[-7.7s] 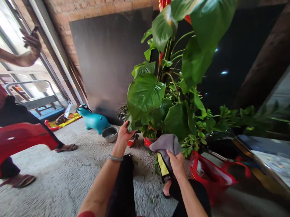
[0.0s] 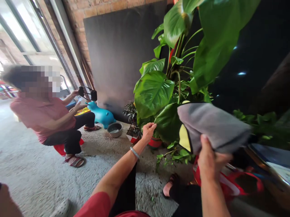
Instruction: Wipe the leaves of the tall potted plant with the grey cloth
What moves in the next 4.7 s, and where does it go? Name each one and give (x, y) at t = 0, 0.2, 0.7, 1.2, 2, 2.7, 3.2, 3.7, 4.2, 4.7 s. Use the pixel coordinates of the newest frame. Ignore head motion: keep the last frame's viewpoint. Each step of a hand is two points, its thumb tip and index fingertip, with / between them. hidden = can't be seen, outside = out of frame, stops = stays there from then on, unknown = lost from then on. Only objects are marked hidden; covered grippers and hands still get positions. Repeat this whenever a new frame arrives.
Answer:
grey and yellow cloth: (210, 128) (169, 158) (178, 181) (200, 97) (163, 153) (169, 153) (173, 154) (163, 162) (170, 169) (165, 183)
left hand: (157, 123)/(156, 127) (157, 123)/(155, 127) (155, 126)/(154, 128) (146, 108)/(147, 111) (140, 118)/(139, 118) (146, 123)/(146, 127) (147, 126)/(147, 128) (148, 130)/(148, 131) (160, 160)/(162, 155) (161, 161)/(160, 163)
right hand: (198, 136)/(203, 137) (172, 153)/(176, 155) (181, 181)/(185, 181) (193, 110)/(201, 107) (168, 150)/(172, 149) unknown

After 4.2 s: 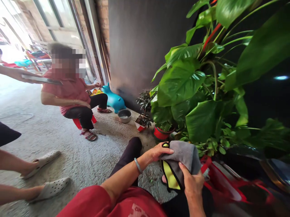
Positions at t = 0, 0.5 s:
grey and yellow cloth: (180, 162) (175, 173)
left hand: (172, 151)/(173, 147) (176, 152)/(172, 154)
right hand: (180, 160)/(186, 160) (175, 179)/(180, 162)

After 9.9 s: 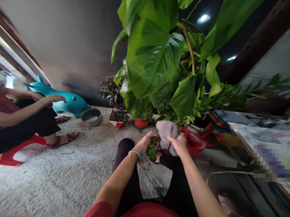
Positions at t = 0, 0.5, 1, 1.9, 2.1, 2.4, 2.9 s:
grey and yellow cloth: hidden (159, 141) (207, 101) (170, 132) (216, 93) (153, 148) (165, 164)
left hand: (152, 131)/(158, 135) (155, 136)/(158, 136) (136, 115)/(135, 113) (141, 119)/(140, 125) (142, 119)/(142, 124) (139, 119)/(138, 123) (144, 119)/(143, 122)

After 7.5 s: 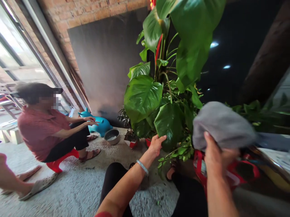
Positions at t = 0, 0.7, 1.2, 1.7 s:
grey and yellow cloth: (221, 127) (182, 143) (196, 125) hidden
left hand: (169, 135)/(167, 135) (173, 136)/(171, 137) (173, 140)/(172, 141) (153, 122)/(150, 120)
right hand: (204, 131)/(215, 130) (182, 145)/(186, 142) (190, 133)/(196, 130) unknown

